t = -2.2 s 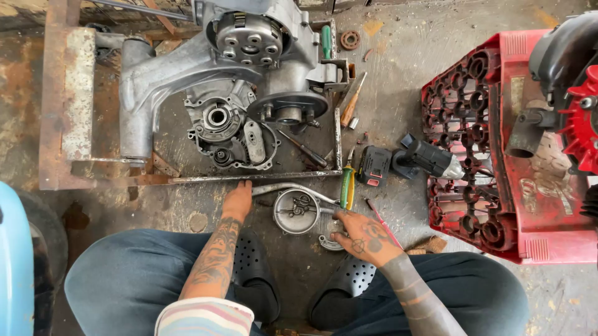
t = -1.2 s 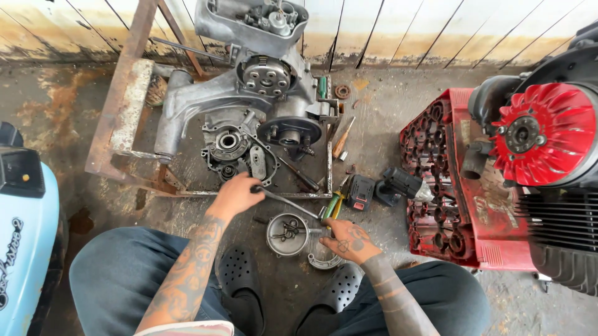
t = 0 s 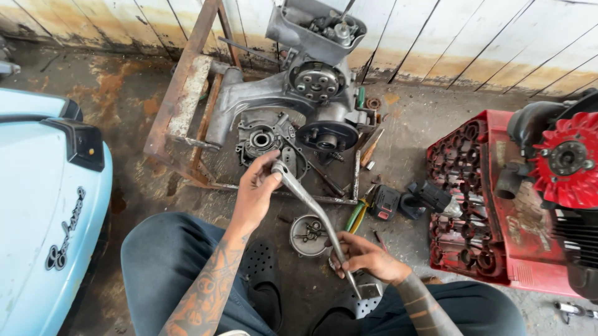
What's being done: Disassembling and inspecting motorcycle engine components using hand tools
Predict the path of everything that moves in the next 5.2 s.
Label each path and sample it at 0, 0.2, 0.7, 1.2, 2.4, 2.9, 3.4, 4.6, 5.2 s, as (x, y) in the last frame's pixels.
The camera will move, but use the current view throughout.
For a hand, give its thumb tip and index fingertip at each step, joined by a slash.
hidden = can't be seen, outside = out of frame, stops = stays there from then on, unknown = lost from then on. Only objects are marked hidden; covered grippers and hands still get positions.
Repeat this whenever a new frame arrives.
silver kick-start lever: (323, 218) (330, 202) (339, 202) (353, 197) (382, 210) (454, 228) hidden (374, 238) (374, 206)
left hand: (280, 178)/(279, 153) (266, 171)/(270, 147) (283, 175)/(284, 151) (279, 170)/(282, 154) (232, 199)/(236, 185) (39, 273)/(50, 263) (199, 192)/(206, 187) (334, 207)/(335, 192) (328, 208)/(329, 191)
right hand: (345, 268)/(328, 246) (352, 247)/(338, 224) (359, 224)/(346, 221) (369, 225)/(364, 212) (395, 224)/(405, 216) (470, 258)/(483, 253) unknown

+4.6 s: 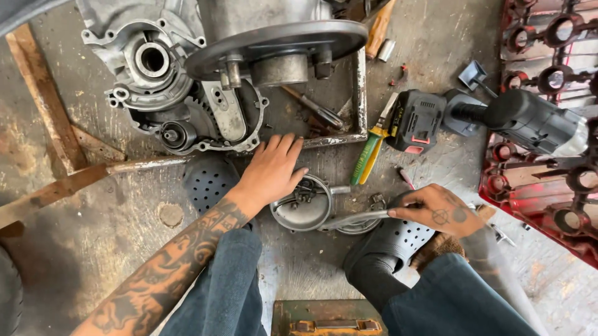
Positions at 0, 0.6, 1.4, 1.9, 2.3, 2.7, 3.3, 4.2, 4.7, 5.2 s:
silver kick-start lever: (372, 216) (369, 182) (368, 173) stops
dark-handled screwdriver: (313, 106) (313, 106) (313, 106) (313, 106) (313, 106) (315, 100) (323, 105) (351, 151) (332, 168) (333, 168)
small dark screw: hidden hidden hidden (313, 111) (281, 153) (269, 156) (196, 100) (208, 77) (261, 124) (276, 129)
left hand: (302, 172)/(299, 140) (291, 179)/(288, 142) (274, 184)/(279, 155) (275, 173)/(283, 145) (276, 160)/(274, 146) (265, 162)/(268, 159) (197, 103)/(212, 109) (205, 81)/(222, 87) (255, 127)/(257, 121) (274, 133)/(273, 125)
right hand: (394, 212)/(400, 213) (371, 191)/(371, 174) (315, 117)/(320, 103) (310, 118)/(315, 115) (289, 155)/(288, 152) (319, 127)/(323, 104) (333, 114)/(344, 102) (384, 169)/(367, 164) (353, 192)/(343, 178) (355, 189)/(348, 169)

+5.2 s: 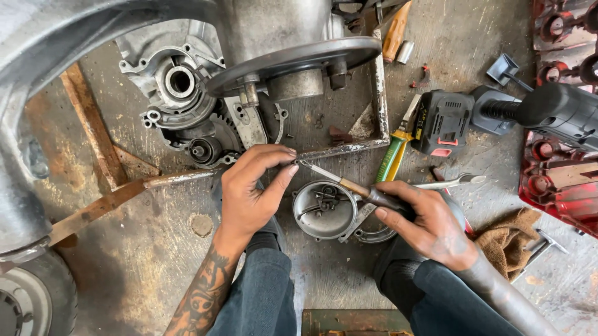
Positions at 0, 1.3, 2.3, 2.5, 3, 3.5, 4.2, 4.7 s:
dark-handled screwdriver: (360, 190) (364, 192) (361, 189) (352, 199) (312, 204) (322, 179) (319, 166) (311, 164)
small dark screw: (296, 161) (292, 161) (297, 158) (291, 150) (271, 108) (298, 83) (295, 74) (298, 69)
left hand: (294, 165)/(293, 158) (282, 160)/(288, 155) (288, 161)/(293, 153) (281, 152)/(288, 141) (271, 122)/(274, 108) (300, 136)/(289, 88) (295, 133)/(284, 78) (268, 117)/(263, 95)
right hand: (384, 215)/(375, 193) (383, 214)/(378, 188) (387, 215)/(384, 181) (387, 233)/(388, 195) (325, 241)/(326, 214) (310, 219)/(316, 182) (315, 205)/(319, 173) (311, 198)/(301, 169)

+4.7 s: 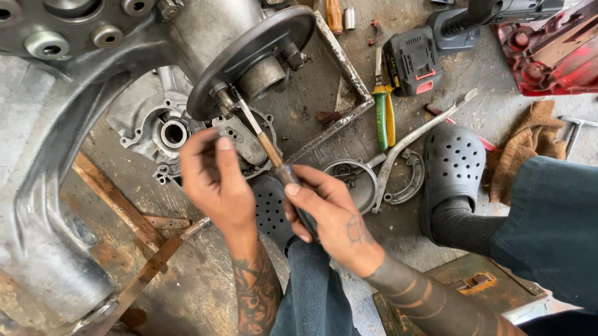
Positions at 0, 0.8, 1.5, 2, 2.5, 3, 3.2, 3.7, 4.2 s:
dark-handled screwdriver: (273, 157) (269, 150) (264, 148) (270, 150) (268, 156) (263, 155) (266, 152) (264, 151) (260, 154)
left hand: (227, 138)/(216, 123) (188, 107)/(189, 98) (186, 108)/(186, 99) (191, 108)/(189, 99) (189, 112)/(190, 103) (189, 108)/(184, 106) (189, 108)/(183, 107) (184, 111)/(182, 107) (182, 114)/(181, 107)
right hand: (294, 189)/(278, 170) (298, 174)/(271, 174) (289, 163)/(282, 183) (294, 155)/(275, 175) (291, 163)/(268, 180) (279, 176)/(270, 180) (291, 157)/(266, 178) (280, 160)/(273, 176) (283, 162)/(276, 179)

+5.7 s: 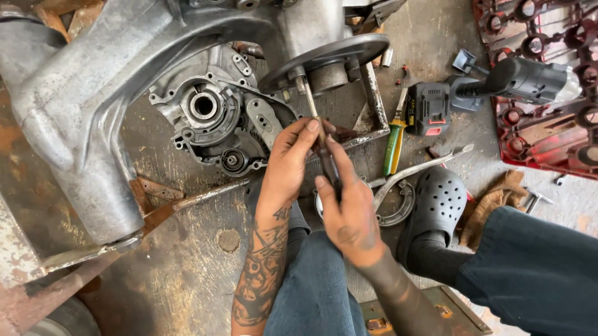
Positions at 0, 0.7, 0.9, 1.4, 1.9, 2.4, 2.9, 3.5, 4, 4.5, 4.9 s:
dark-handled screwdriver: (322, 140) (329, 140) (332, 138) (397, 129) (394, 125) (391, 124) (391, 130) (393, 132) (397, 129) (392, 134) (360, 149)
left hand: (318, 122)/(333, 127) (324, 115)/(327, 122) (324, 114)/(327, 123) (316, 134)/(314, 128) (305, 132)/(306, 145) (306, 136)/(307, 150) (326, 140)/(326, 131) (312, 132)/(313, 137) (323, 123)/(326, 122) (346, 114)/(345, 110) (320, 122)/(320, 112)
right hand: (324, 178)/(334, 139) (347, 156)/(333, 127) (354, 151)/(331, 133) (414, 155)/(391, 143) (410, 152)/(389, 138) (409, 151)/(387, 137) (408, 156)/(387, 143) (409, 154)/(393, 143) (413, 151)/(398, 144) (397, 155)/(388, 146) (374, 165)/(363, 156)

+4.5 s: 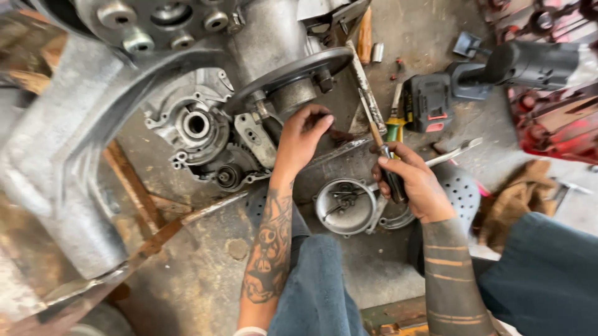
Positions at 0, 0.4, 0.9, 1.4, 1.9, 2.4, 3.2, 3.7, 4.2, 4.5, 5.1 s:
dark-handled screwdriver: (377, 138) (343, 157) (345, 166) (351, 170) (362, 189) (361, 203) (352, 203) (350, 200) (343, 174) (334, 165) (308, 140)
small dark screw: hidden (301, 132) (299, 140) (298, 156) (295, 187) (298, 193) (300, 192) (300, 188) (295, 153) (289, 136) (273, 89)
left hand: (328, 121)/(329, 116) (296, 135)/(296, 124) (293, 141)/(290, 126) (293, 159)/(290, 138) (289, 190)/(283, 165) (290, 195)/(284, 168) (291, 189)/(286, 167) (293, 185)/(289, 163) (288, 156)/(280, 139) (284, 138)/(277, 130) (255, 97)/(255, 95)
right hand: (384, 160)/(376, 151) (358, 173)/(348, 164) (363, 180)/(355, 169) (368, 183)/(353, 168) (381, 202)/(361, 187) (383, 213)/(360, 197) (375, 214)/(352, 197) (372, 210)/(351, 193) (365, 190)/(352, 174) (351, 182)/(341, 169) (320, 161)/(311, 148)

